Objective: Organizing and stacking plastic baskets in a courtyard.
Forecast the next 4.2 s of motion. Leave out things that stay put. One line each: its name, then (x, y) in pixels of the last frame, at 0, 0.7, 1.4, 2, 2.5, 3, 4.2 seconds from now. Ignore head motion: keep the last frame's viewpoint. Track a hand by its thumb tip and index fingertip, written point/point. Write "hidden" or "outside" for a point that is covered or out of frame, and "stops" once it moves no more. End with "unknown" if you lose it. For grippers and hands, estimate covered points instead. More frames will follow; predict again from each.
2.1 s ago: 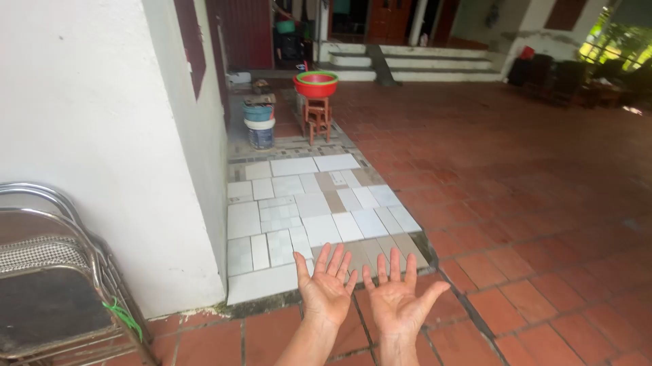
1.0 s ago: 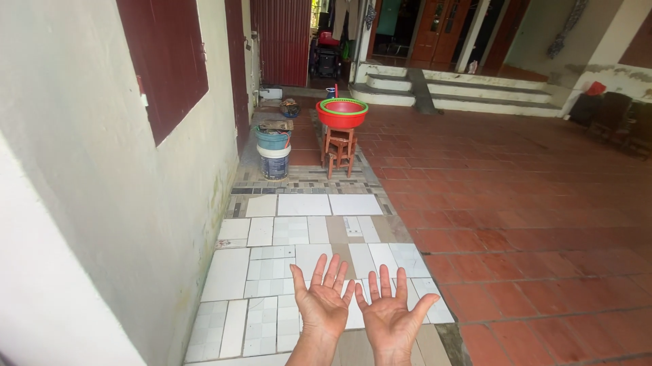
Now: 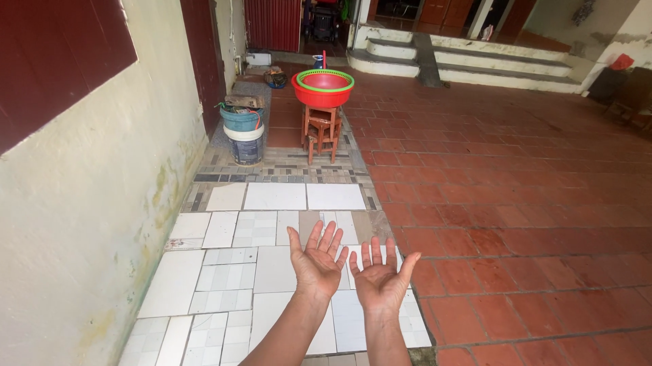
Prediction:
red plastic basin: (325, 81) (325, 81) (325, 81) (325, 81) (325, 81) (325, 81) (326, 99)
left hand: (286, 228)/(322, 221) (291, 151)/(316, 151) (325, 108)/(342, 109) (325, 95)/(341, 94) (312, 88)/(325, 90) (313, 79)/(321, 85) (302, 97)/(298, 112)
right hand: (422, 254)/(390, 240) (397, 164)/(373, 163) (428, 121)/(405, 118) (406, 94)/(389, 96) (387, 86)/(373, 91) (379, 78)/(369, 89) (347, 95)/(353, 104)

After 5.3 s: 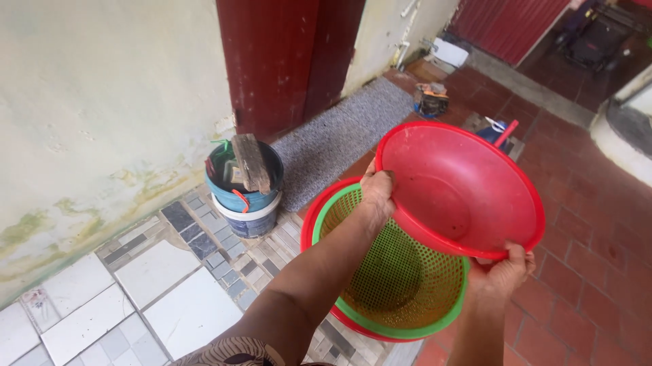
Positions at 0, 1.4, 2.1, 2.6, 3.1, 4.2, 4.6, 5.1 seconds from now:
red plastic basin: (458, 191) (242, 200) outside outside outside hidden hidden hidden
left hand: (394, 175)/(387, 151) (161, 244)/(131, 217) outside outside unknown
right hand: (505, 242)/(527, 248) (307, 205)/(300, 187) outside outside outside unknown

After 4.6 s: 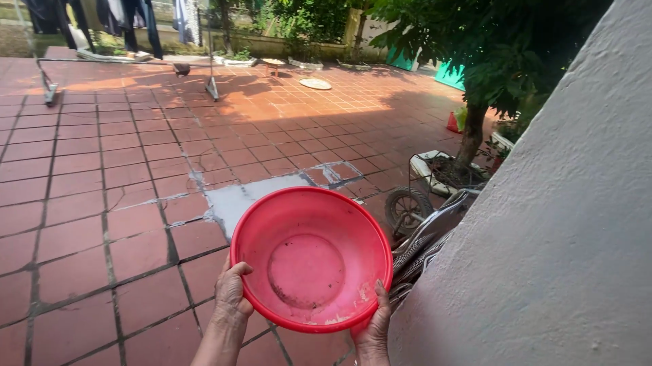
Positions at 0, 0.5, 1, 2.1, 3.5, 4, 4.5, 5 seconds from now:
red plastic basin: (311, 259) (325, 199) (341, 170) (343, 130) (352, 93) (356, 95) (374, 91) (385, 88)
left hand: (251, 270)/(241, 242) (281, 193)/(280, 176) (305, 168)/(304, 155) (318, 127)/(316, 119) (335, 89)/(334, 85) (341, 89)/(340, 87) (359, 86)/(359, 85) (372, 84)/(373, 82)
right hand: (379, 283)/(368, 271) (375, 227)/(369, 220) (382, 191)/(376, 188) (378, 142)/(372, 142) (372, 100)/(370, 102) (374, 102)/(373, 105) (390, 96)/(390, 99) (398, 94)/(398, 96)

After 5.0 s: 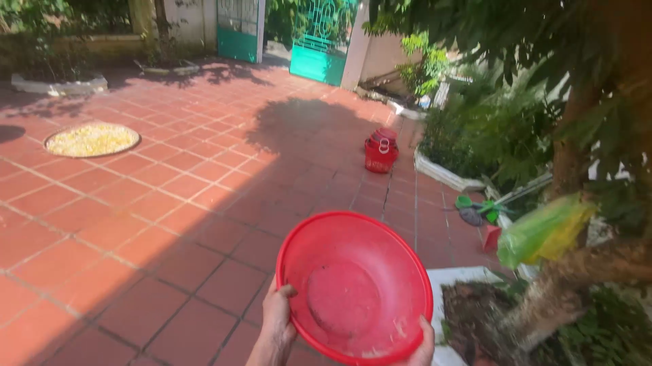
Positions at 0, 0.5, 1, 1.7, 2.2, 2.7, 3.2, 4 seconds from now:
red plastic basin: (354, 288) (352, 225) (357, 178) (361, 150) (360, 140) (364, 130) (366, 124) (372, 124)
left hand: (297, 289)/(289, 262) (308, 220)/(304, 202) (323, 174)/(319, 163) (335, 145)/(333, 141) (339, 137)/(338, 135) (345, 128)/(345, 127) (349, 120)/(349, 119) (357, 118)/(357, 118)
right hand: (422, 316)/(403, 297) (401, 250)/(393, 244) (395, 193)/(388, 192) (389, 160)/(387, 162) (383, 148)/(381, 150) (385, 133)/(384, 139) stops

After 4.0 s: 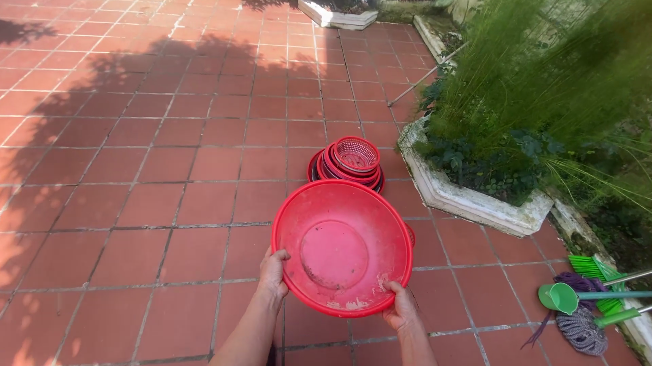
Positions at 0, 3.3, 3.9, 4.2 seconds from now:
red plastic basin: (341, 248) (361, 159) (354, 147) (352, 155)
stack of small red plastic baskets: (356, 157) hidden (354, 170) (354, 179)
right hand: (385, 282)/(382, 275) (354, 203)/(364, 223) (365, 199)/(373, 206) (360, 207)/(368, 212)

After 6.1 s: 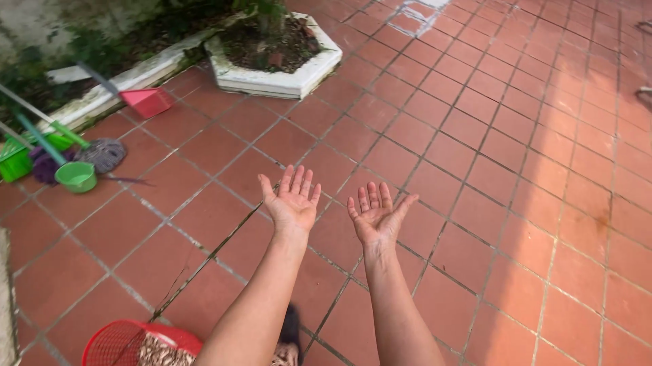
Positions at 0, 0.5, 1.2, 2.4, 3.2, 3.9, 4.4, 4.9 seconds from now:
left hand: (258, 175)/(292, 165) (323, 84)/(350, 85) (397, 34)/(412, 42) outside outside outside outside outside
right hand: (419, 196)/(384, 184) (477, 132)/(446, 127) (523, 74)/(493, 80) outside outside outside outside outside

